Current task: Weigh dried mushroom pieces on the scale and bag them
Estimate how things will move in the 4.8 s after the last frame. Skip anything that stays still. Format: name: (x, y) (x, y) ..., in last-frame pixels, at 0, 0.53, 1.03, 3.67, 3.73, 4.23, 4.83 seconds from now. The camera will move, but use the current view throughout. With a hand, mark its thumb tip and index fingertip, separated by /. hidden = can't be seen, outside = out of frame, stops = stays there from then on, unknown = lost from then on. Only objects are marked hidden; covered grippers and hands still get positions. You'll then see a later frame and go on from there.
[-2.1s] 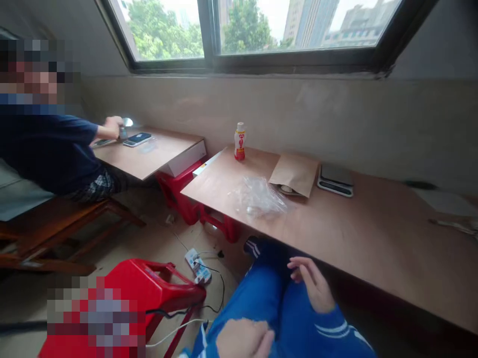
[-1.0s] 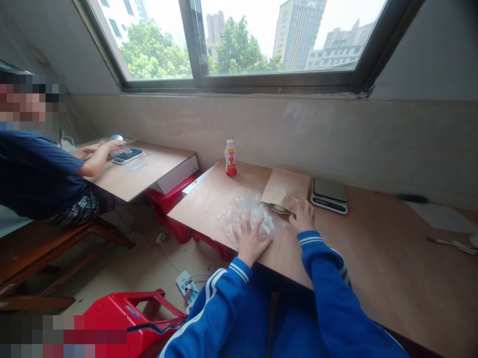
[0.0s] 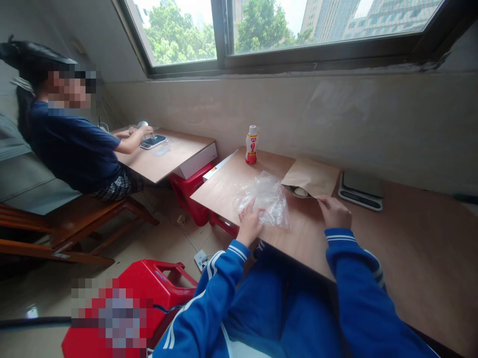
brown paper pouch with red label: (311, 180) (326, 200) (326, 203) (312, 170) stops
digital kitchen scale: (361, 191) hidden hidden (357, 189) (357, 188) (356, 210) (348, 238)
left hand: (256, 224)/(265, 212) (266, 220)/(280, 196) unknown
right hand: (321, 197)/(318, 198) (372, 182)/(368, 181) (341, 184)/(328, 188) (364, 185)/(376, 189) (362, 187)/(374, 191) (362, 213)/(373, 217) (354, 257)/(360, 243)

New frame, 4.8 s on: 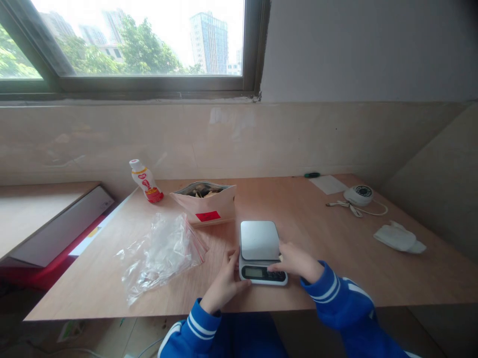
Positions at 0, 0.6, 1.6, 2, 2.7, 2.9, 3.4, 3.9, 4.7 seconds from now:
digital kitchen scale: (261, 252) (259, 253) (263, 241) (260, 244) stops
round pale dried mushroom piece: hidden hidden (307, 256) (306, 248) (258, 216) (256, 219) (264, 221) (291, 248) (297, 248)
left hand: (249, 283)/(243, 247) (249, 281)/(243, 248) (251, 268)/(245, 245) stops
right hand: (270, 270)/(272, 249) (268, 276)/(271, 251) (310, 240)/(299, 247) (297, 242)/(303, 243) (251, 222)/(252, 214) (251, 224)/(251, 215) (260, 222)/(257, 216) (278, 253)/(283, 249) (295, 235)/(289, 241)

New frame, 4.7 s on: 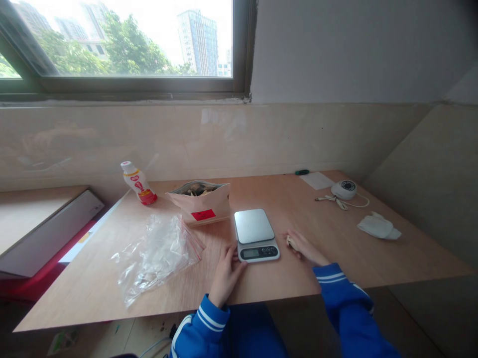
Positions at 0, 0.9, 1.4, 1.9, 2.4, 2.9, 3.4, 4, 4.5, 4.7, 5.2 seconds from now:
brown paper pouch with red label: (202, 201) (202, 201) (202, 201) (203, 206) (204, 211) (208, 213) (207, 215) (203, 216) (208, 215) stops
round pale dried mushroom piece: (290, 241) (250, 218) stops
brown dried mushroom piece: hidden hidden hidden hidden (217, 212) (260, 230) stops
left hand: (245, 261)/(241, 243) (245, 261)/(241, 244) (201, 226)/(169, 212) unknown
right hand: (287, 229)/(283, 235) (234, 195)/(227, 192) (200, 210)/(201, 202) (203, 214)/(206, 211) (229, 208)/(225, 197) (264, 222)/(264, 219) (235, 214)/(228, 216) (213, 223)/(209, 217) (255, 207)/(250, 212) (258, 213)/(251, 215) (218, 221)/(211, 219)

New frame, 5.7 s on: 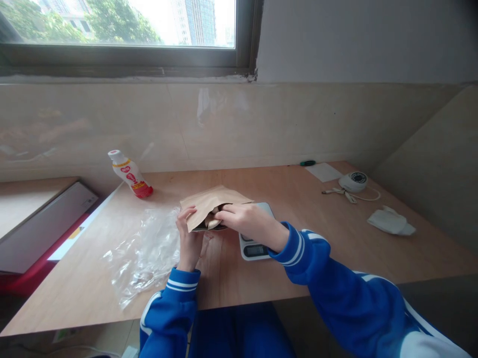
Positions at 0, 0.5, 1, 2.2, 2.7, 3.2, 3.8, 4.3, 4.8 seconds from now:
brown paper pouch with red label: (211, 209) (211, 205) (211, 204) (212, 205) (200, 189) stops
clear plastic zip bags: (147, 255) (147, 255) (147, 255) (147, 255) (147, 255) (147, 255) (147, 255) (147, 255) (157, 253)
pale dark-edged dried mushroom piece: (214, 223) (261, 197) (254, 225) (258, 219) (258, 219) (260, 215) (247, 231) stops
small irregular dried mushroom piece: hidden (268, 190) (260, 213) (292, 209) (289, 223) stops
left hand: (206, 221)/(196, 211) (203, 216)/(189, 206) (203, 216)/(188, 204) (203, 217)/(189, 206) (202, 202)/(175, 192) (195, 201)/(173, 190) (190, 219)/(177, 206) (202, 249)/(205, 241) (210, 264)/(211, 259)
right hand: (224, 219)/(218, 220) (266, 207)/(263, 201) (256, 223)/(254, 219) (291, 215)/(291, 218) (287, 216)/(290, 211) (258, 220)/(262, 206) (255, 231)/(253, 222) (292, 232)/(285, 229) (268, 241)/(260, 241)

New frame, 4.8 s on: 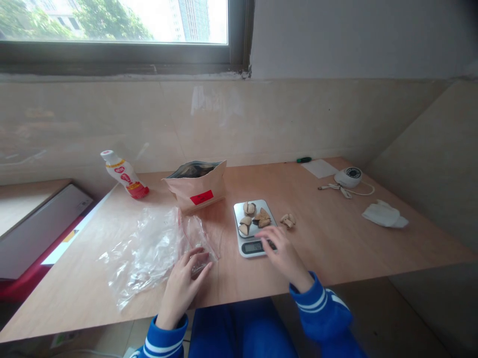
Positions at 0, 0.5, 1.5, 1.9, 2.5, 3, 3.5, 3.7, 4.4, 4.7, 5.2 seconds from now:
round pale dried mushroom piece: (249, 209) (249, 209) (249, 209) (249, 209) (249, 208) (287, 204) stops
pale dark-edged dried mushroom piece: (244, 227) (244, 227) (244, 227) (244, 227) (244, 226) (284, 218) (289, 220) stops
small irregular dried mushroom piece: (288, 220) (285, 214) (302, 205) stops
right hand: (265, 238)/(257, 238) (283, 219)/(282, 209) (291, 217)/(285, 216) (291, 220)/(284, 221) (239, 236)/(237, 213) (278, 217)/(279, 213) (290, 229)/(284, 225) (289, 236)/(282, 236) (285, 243)/(276, 242) (278, 242)/(279, 249) (292, 220)/(289, 212)

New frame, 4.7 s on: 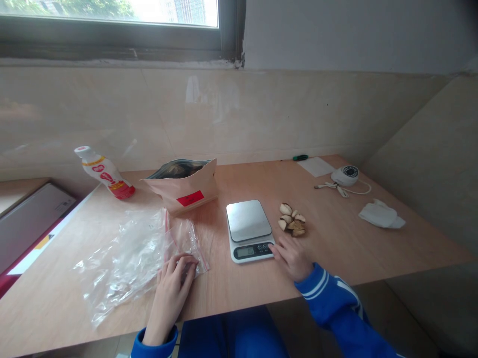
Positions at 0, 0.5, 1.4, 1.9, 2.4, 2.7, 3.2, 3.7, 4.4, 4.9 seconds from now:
round pale dried mushroom piece: (285, 209) (285, 209) (263, 208) (244, 215) stops
pale dark-edged dried mushroom piece: (284, 223) (284, 223) hidden hidden (278, 211) (254, 217) stops
small irregular dried mushroom piece: (298, 216) (298, 216) (298, 216) (298, 216) (298, 216) (298, 216) (298, 216) (298, 216) (285, 210) (240, 233)
right hand: (272, 247)/(273, 253) (288, 223)/(284, 213) (260, 210)/(259, 204) (284, 215)/(282, 211) (275, 218)/(277, 205) (255, 224)/(251, 210) (290, 227)/(287, 216) (296, 234)/(298, 221) (281, 214)/(279, 205) (242, 238)/(236, 233)

